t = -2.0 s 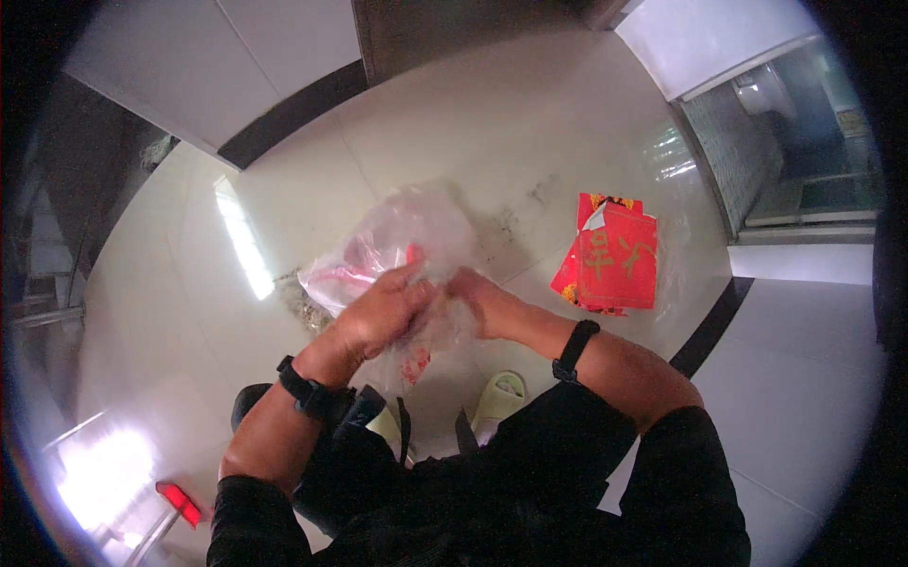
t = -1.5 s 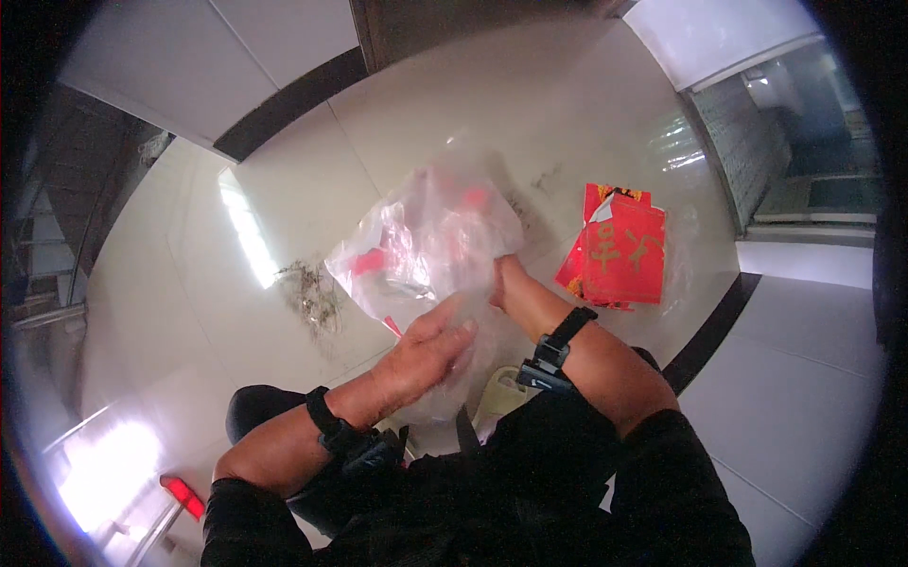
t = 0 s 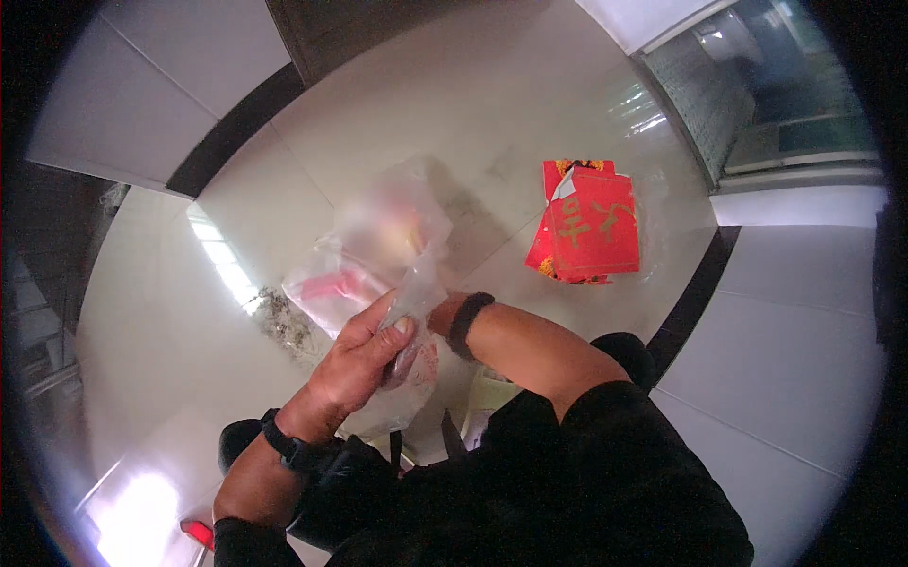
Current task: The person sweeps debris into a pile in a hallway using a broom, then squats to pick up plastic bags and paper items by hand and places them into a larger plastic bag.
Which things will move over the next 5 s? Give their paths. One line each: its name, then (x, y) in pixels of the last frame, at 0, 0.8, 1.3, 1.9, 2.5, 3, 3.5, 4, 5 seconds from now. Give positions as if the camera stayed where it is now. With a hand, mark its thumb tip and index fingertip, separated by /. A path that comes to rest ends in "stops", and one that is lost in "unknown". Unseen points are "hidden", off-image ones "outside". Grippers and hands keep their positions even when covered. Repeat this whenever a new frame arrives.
large translucent plastic bag with red print: (376, 269) (426, 251) (408, 290) (390, 303) (426, 310) (431, 299) (404, 304) (400, 310) (427, 251)
small clear plastic wrapper: (651, 213) (651, 213) (651, 213) (645, 210) (559, 255) (501, 241) (436, 343) hidden hidden
left hand: (409, 318)/(423, 292) (382, 281)/(393, 255) (322, 265)/(348, 288) (327, 283)/(353, 287) (392, 300)/(388, 253) (409, 332)/(382, 263) (416, 352)/(406, 271) (401, 354)/(408, 289) (419, 319)/(410, 262)
right hand: (373, 301)/(363, 281) (421, 304)/(399, 284) (662, 225)/(675, 210) (665, 248)/(665, 238) (583, 259)/(584, 238) (519, 255)/(513, 231) (465, 340)/(424, 326) (387, 239)/(368, 231) (448, 306)/(433, 291)

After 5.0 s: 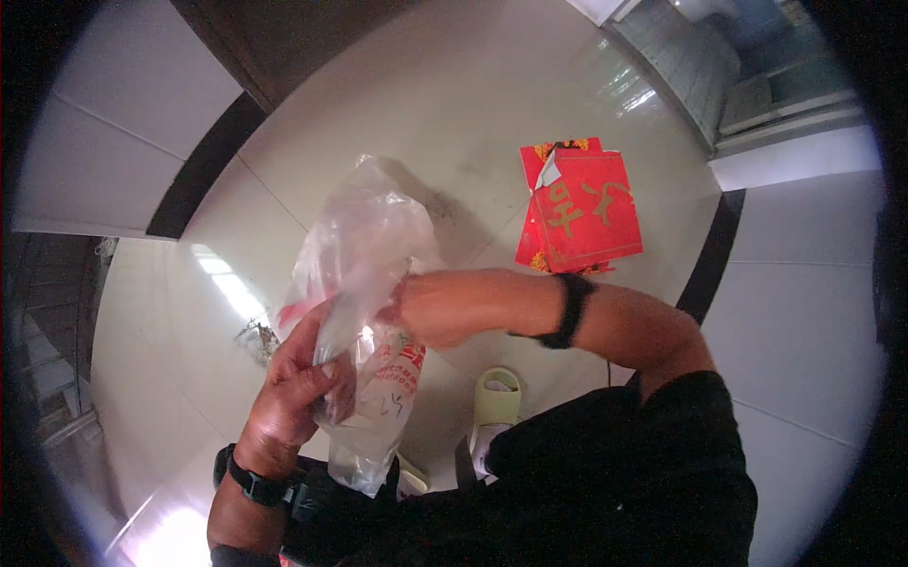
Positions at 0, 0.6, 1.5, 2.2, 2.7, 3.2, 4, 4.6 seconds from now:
large translucent plastic bag with red print: (365, 291) (402, 281) (393, 285) (383, 278) (394, 257) stops
red paper with gold characters: (585, 207) (585, 207) (573, 223) (524, 251) (520, 266) (526, 272) (519, 266) (518, 271)
left hand: (342, 367)/(349, 303) (386, 353)/(378, 295) (411, 350)/(405, 291) (460, 314)/(452, 296) (461, 298)/(462, 298) (460, 305)/(463, 294) stops
right hand: (411, 331)/(397, 316) (542, 273)/(553, 223) (557, 265)/(558, 251) (515, 311)/(516, 297) (462, 350)/(459, 320) (600, 299)/(604, 289) (575, 301)/(574, 294) (557, 291)/(558, 286)

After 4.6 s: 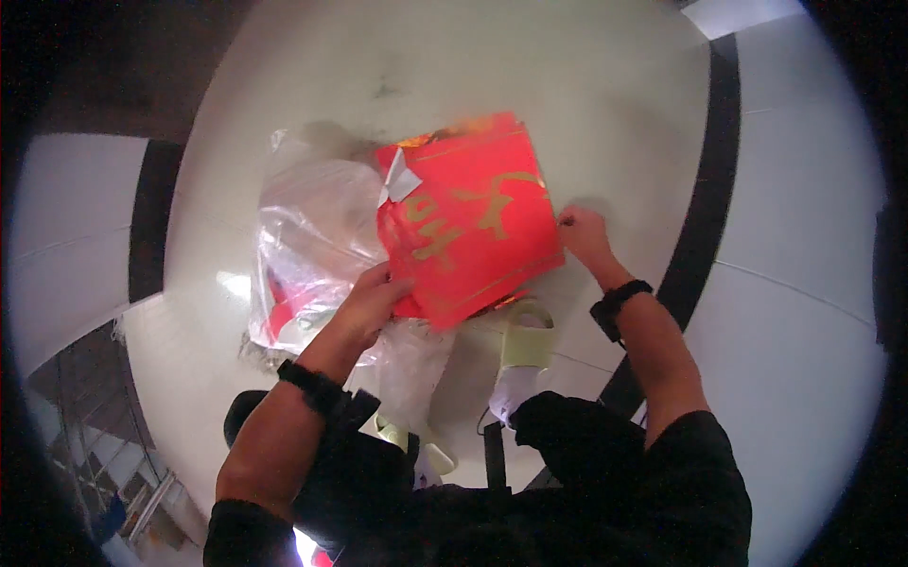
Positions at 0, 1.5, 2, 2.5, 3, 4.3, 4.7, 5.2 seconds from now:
large translucent plastic bag with red print: (324, 252) (329, 250) (327, 249) (327, 247) (326, 243) (307, 276) (299, 271) (293, 272)
red paper with gold characters: (465, 220) (476, 214) (466, 222) (434, 227) (436, 222) (450, 335) (422, 351) (409, 331)
left hand: (416, 273)/(425, 259) (413, 306)/(396, 287) (414, 292)/(411, 286) (413, 288)/(412, 280) (416, 289)/(408, 280) (269, 308)/(279, 275) (278, 343)/(285, 309) (349, 381)/(342, 340)
right hand: (561, 222)/(561, 217) (544, 217)/(562, 195) (531, 229)/(528, 214) (486, 259)/(481, 207) (455, 252)/(448, 221) (516, 311)/(475, 272) (449, 321)/(430, 303) (443, 297)/(422, 277)

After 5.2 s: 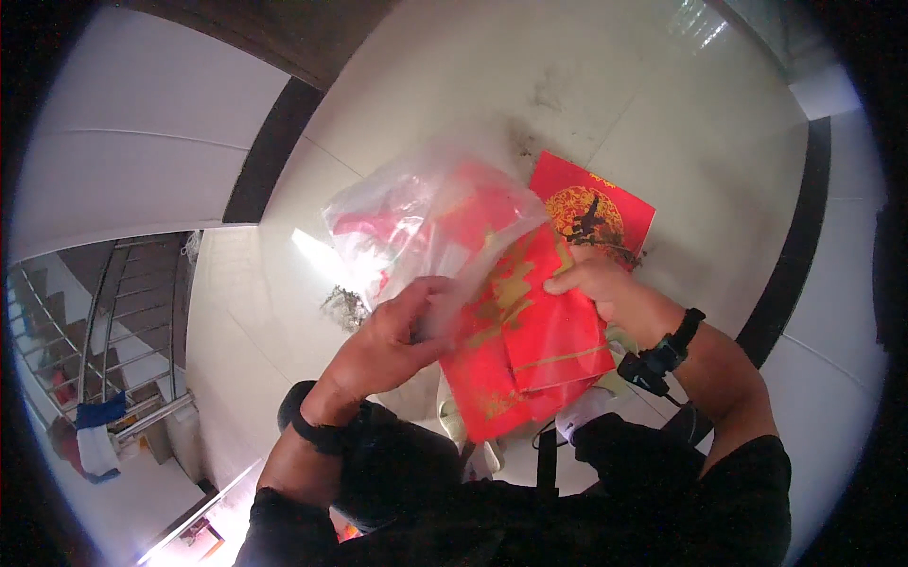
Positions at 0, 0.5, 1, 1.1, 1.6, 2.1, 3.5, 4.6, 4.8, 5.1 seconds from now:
large translucent plastic bag with red print: (421, 220) (439, 225) (466, 214) (466, 214) (435, 214) (414, 199) (438, 191) (417, 191) stops
red paper with gold characters: (514, 305) (515, 270) (490, 186) (487, 179) (427, 185) (412, 189) (435, 178) (420, 182) stops
red banner with black characters in gold circles: (589, 220) (589, 220) (589, 220) (589, 220) (589, 220) (589, 220) (562, 249) (556, 244) stops
left hand: (450, 333)/(456, 292) (431, 339)/(439, 311) (480, 374)/(491, 344) (489, 371)/(501, 345) (464, 305)/(462, 275) (452, 329)/(453, 306) (448, 276)/(444, 264) (436, 283)/(436, 266) stops
right hand: (546, 286)/(529, 265) (565, 255)/(545, 230) (537, 186)/(527, 180) (546, 174)/(534, 169) (464, 293)/(468, 254) (435, 245)/(430, 216) (615, 217)/(611, 196) (587, 227)/(594, 180) (588, 229)/(597, 168) (587, 232)/(598, 181)

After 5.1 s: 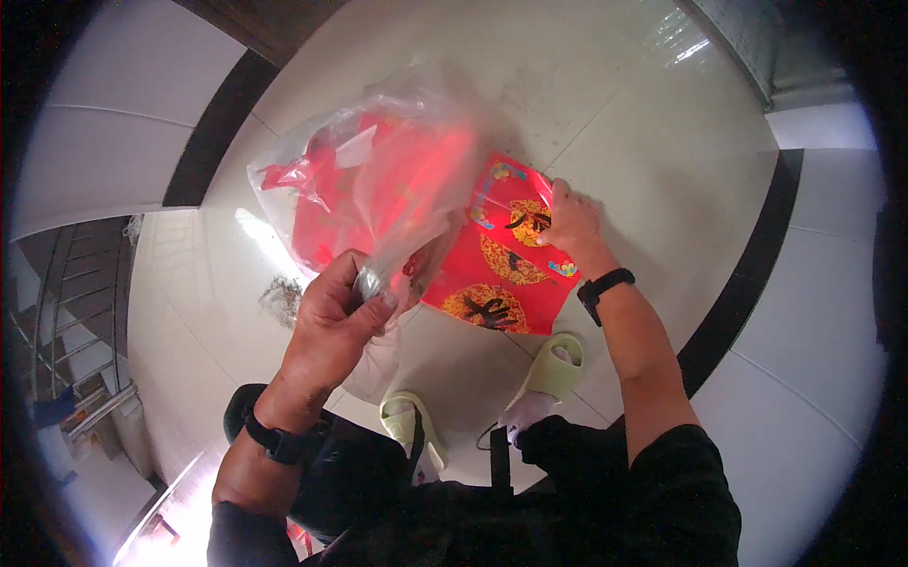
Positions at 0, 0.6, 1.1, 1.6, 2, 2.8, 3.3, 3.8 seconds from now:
large translucent plastic bag with red print: (372, 191) (373, 185) (370, 189) (365, 191) (369, 190) (379, 207) (395, 246) (360, 242)
red paper with gold characters: (377, 183) (377, 178) (374, 181) (369, 184) (373, 180) (383, 197) (386, 233) (369, 232)
red banner with black characters in gold circles: (508, 252) (496, 272) (498, 270) (512, 259) (520, 260) (521, 292) (529, 301) (546, 290)
left hand: (392, 295)/(391, 277) (397, 293)/(393, 269) (394, 295)/(390, 277) (395, 296)/(393, 274) (385, 286)/(386, 269) (394, 297)/(391, 283) (357, 306)/(361, 278) (362, 297)/(361, 284)
right hand: (543, 236)/(558, 185) (527, 254)/(521, 222) (532, 233)/(533, 206) (529, 251)/(517, 222) (536, 252)/(537, 221) (520, 295)/(509, 268) (530, 297)/(508, 273) (556, 299)/(542, 241)

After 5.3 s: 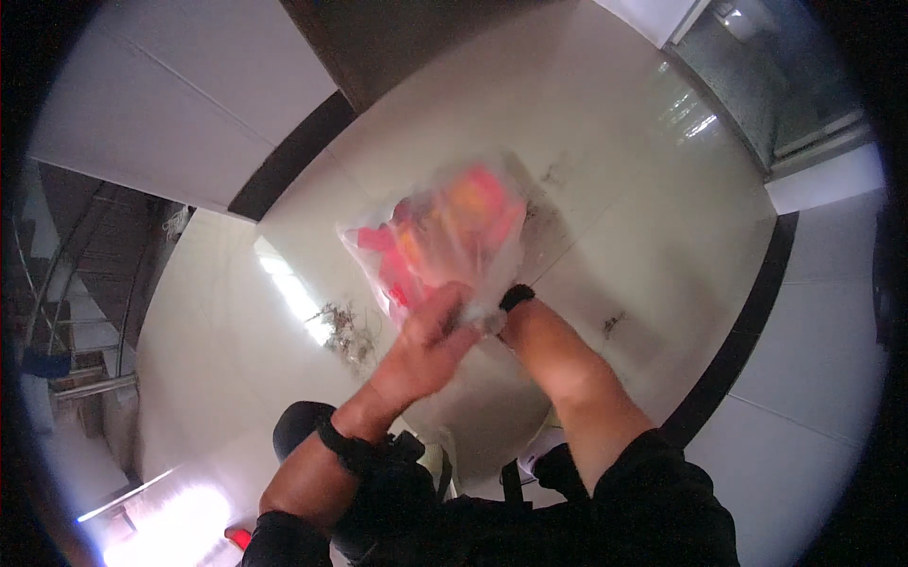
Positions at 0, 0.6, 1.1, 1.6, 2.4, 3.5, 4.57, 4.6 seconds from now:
large translucent plastic bag with red print: (443, 241) (461, 167) outside hidden (812, 55) (775, 193) (856, 239) (856, 239)
red paper with gold characters: (447, 234) (471, 171) outside hidden (812, 56) (773, 184) (856, 234) (856, 234)
red banner with black characters in gold circles: (461, 227) (436, 153) outside hidden hidden (771, 180) (854, 230) (854, 230)
left hand: (473, 323)/(474, 307) (422, 110)/(422, 110) outside unknown
right hand: (429, 246)/(420, 216) (536, 201)/(511, 174) outside (776, 32)/(764, 23) (830, 137)/(829, 121) (779, 199)/(777, 195) (850, 198)/(840, 185) (858, 194)/(848, 178)

